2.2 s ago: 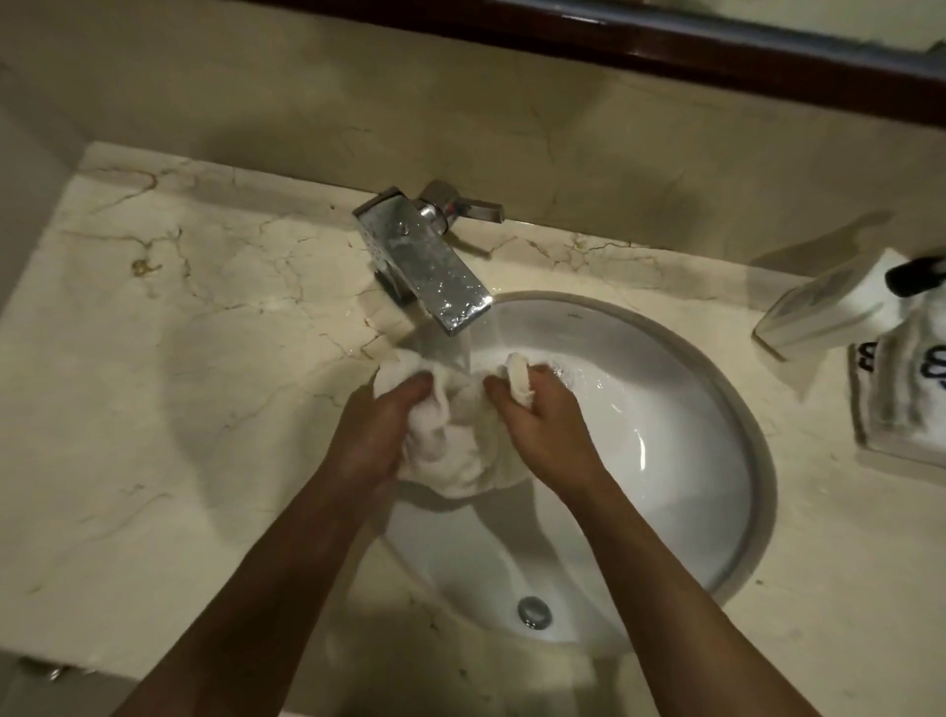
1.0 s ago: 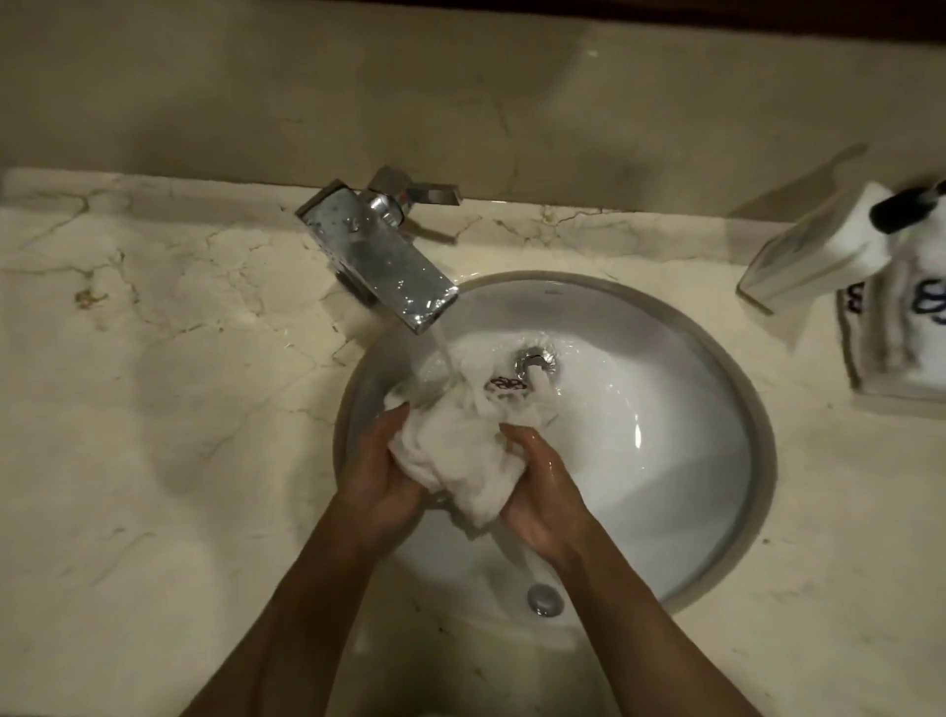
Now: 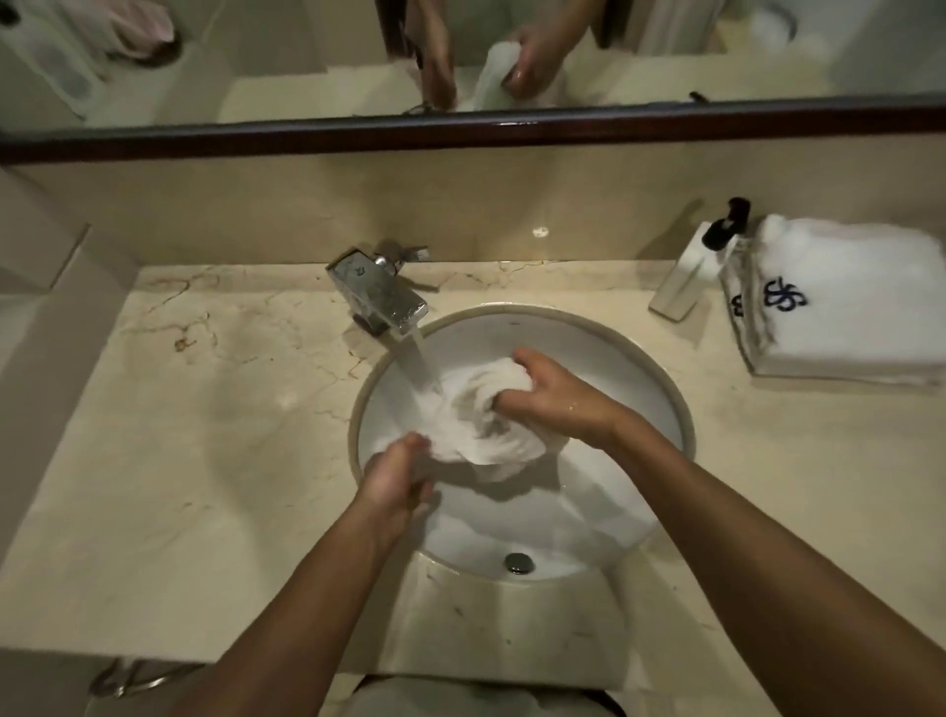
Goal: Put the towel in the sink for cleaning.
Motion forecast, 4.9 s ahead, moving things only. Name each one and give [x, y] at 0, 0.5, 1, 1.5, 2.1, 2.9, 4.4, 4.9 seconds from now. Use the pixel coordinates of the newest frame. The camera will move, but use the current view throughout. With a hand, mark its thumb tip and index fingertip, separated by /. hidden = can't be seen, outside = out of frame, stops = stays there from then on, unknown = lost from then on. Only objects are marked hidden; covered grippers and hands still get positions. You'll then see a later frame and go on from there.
wet white hand towel: [480, 421] [494, 429] [452, 395] [471, 356] [432, 373] [474, 430] [451, 407] [456, 443]
left hand: [432, 438]/[435, 448] [472, 388]/[470, 373] [457, 369]/[462, 326] [465, 299]/[486, 283] [394, 322]/[442, 320] [473, 460]/[432, 342] [390, 368]/[461, 364] [469, 379]/[475, 395]
right hand: [488, 395]/[493, 378] [487, 445]/[486, 396] [454, 364]/[462, 332] [425, 425]/[474, 359] [417, 459]/[458, 379] [448, 421]/[435, 404] unknown

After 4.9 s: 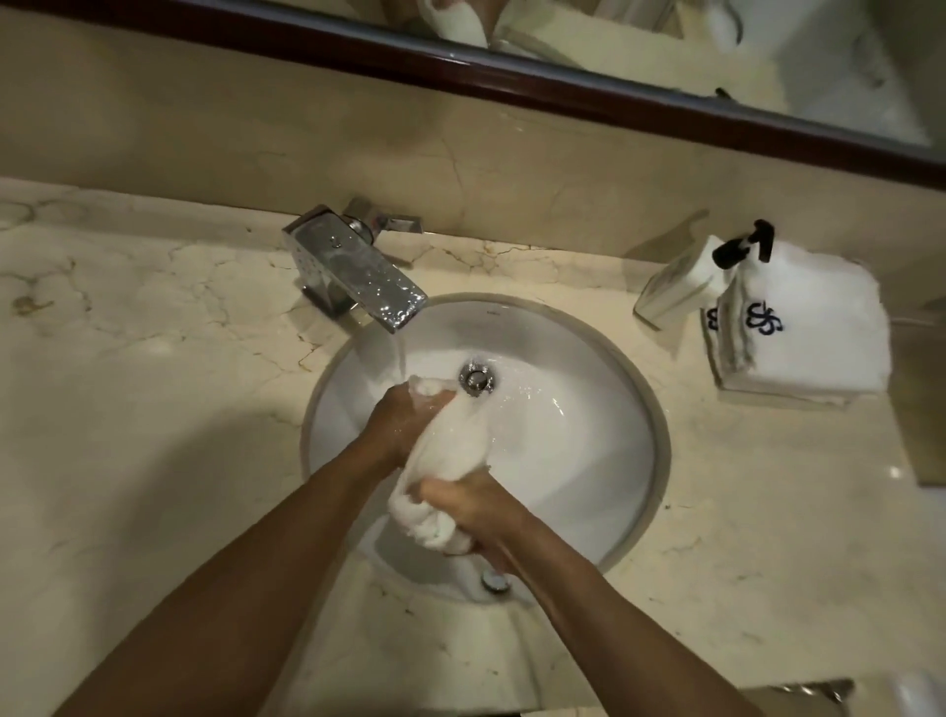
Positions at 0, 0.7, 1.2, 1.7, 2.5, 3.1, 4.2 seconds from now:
wet white hand towel: [443, 461] [460, 455] [460, 461] [457, 443] [458, 437] [431, 424] [439, 478]
left hand: [457, 384]/[454, 398] [455, 402]/[451, 409] [442, 380]/[483, 418] [492, 383]/[471, 400] [423, 367]/[441, 415] [407, 434]/[385, 393] [424, 417]/[405, 420]
right hand: [414, 494]/[420, 502] [407, 487]/[439, 489] [480, 428]/[418, 478] [432, 490]/[458, 487] [448, 490]/[487, 455] [510, 481]/[497, 467] [476, 409]/[468, 402]

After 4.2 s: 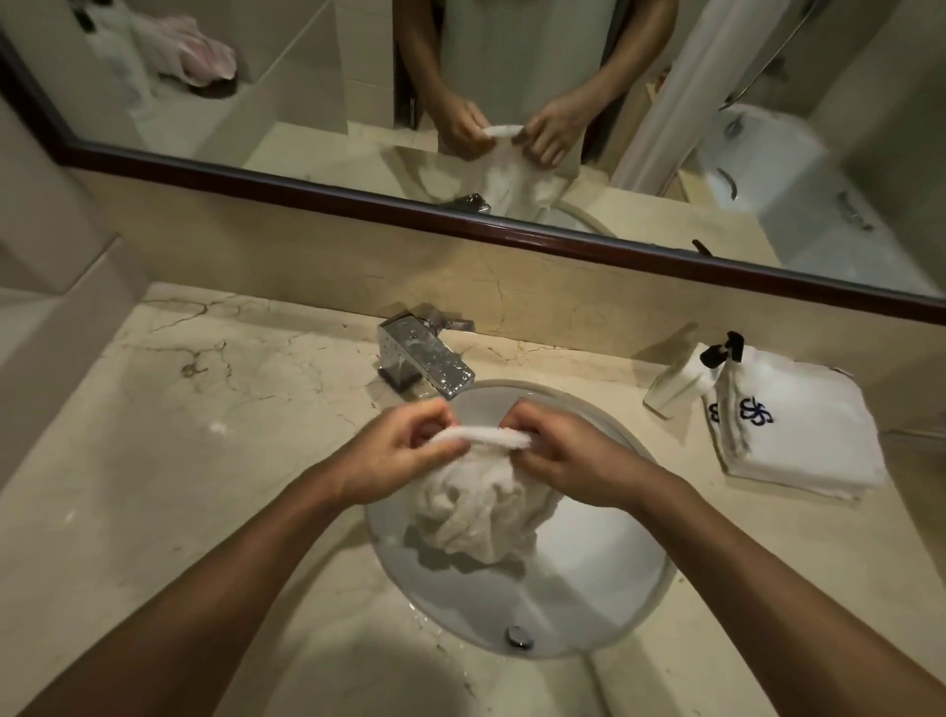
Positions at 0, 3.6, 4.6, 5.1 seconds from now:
wet white hand towel: [480, 495] [446, 463] [455, 479] [470, 480]
right hand: [509, 447]/[504, 440] [453, 408]/[431, 406] [451, 403]/[443, 410] [462, 409]/[452, 411]

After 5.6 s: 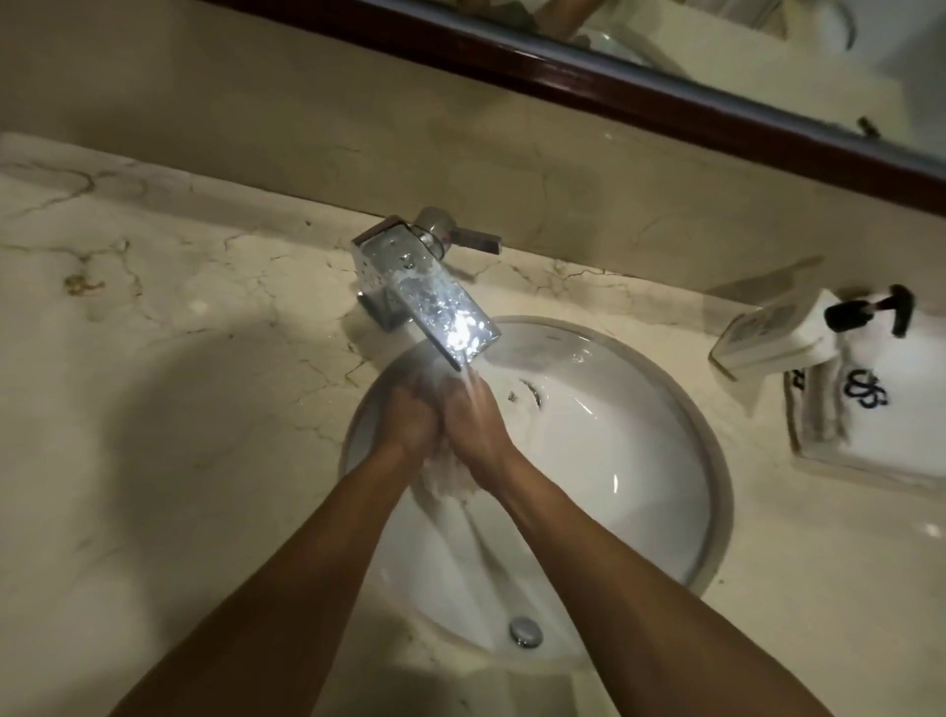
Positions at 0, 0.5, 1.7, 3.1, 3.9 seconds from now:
wet white hand towel: [448, 458] [463, 445] [472, 455] [450, 439] [460, 436]
left hand: [431, 386]/[447, 381] [436, 403]/[446, 411] [407, 430]/[440, 424] [427, 384]/[433, 388] [423, 412]/[433, 405]
right hand: [435, 382]/[421, 394] [517, 400]/[481, 390] [518, 460]/[490, 453] [443, 359]/[432, 375] [503, 410]/[483, 400]

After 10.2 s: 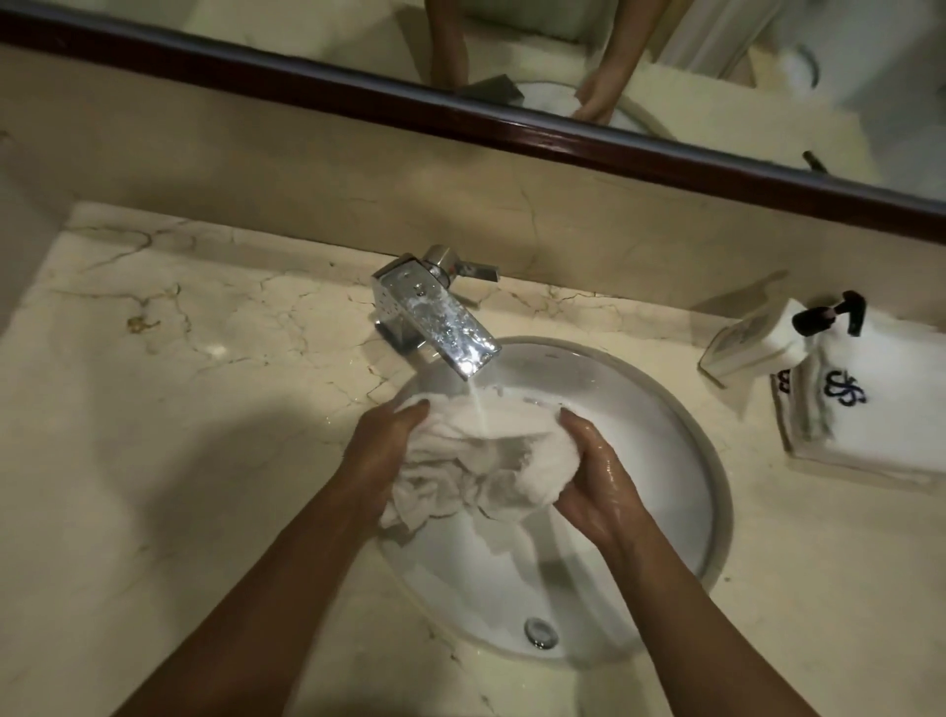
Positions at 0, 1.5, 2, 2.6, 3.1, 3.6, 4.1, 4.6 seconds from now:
wet white hand towel: [476, 458] [541, 484] [595, 494] [528, 576] [596, 518] [573, 576] [559, 548] [692, 549]
left hand: [424, 404]/[436, 403] [413, 408]/[423, 422] [653, 472]/[594, 438] [559, 553]/[447, 423] [537, 489]/[513, 420] [484, 428]/[496, 442] [376, 455]/[383, 465] unknown
right hand: [544, 420]/[523, 417] [655, 432]/[661, 455] [664, 356]/[651, 376] [853, 418]/[789, 417] [797, 413]/[715, 378] [752, 484]/[733, 501] [800, 411]/[797, 455] unknown

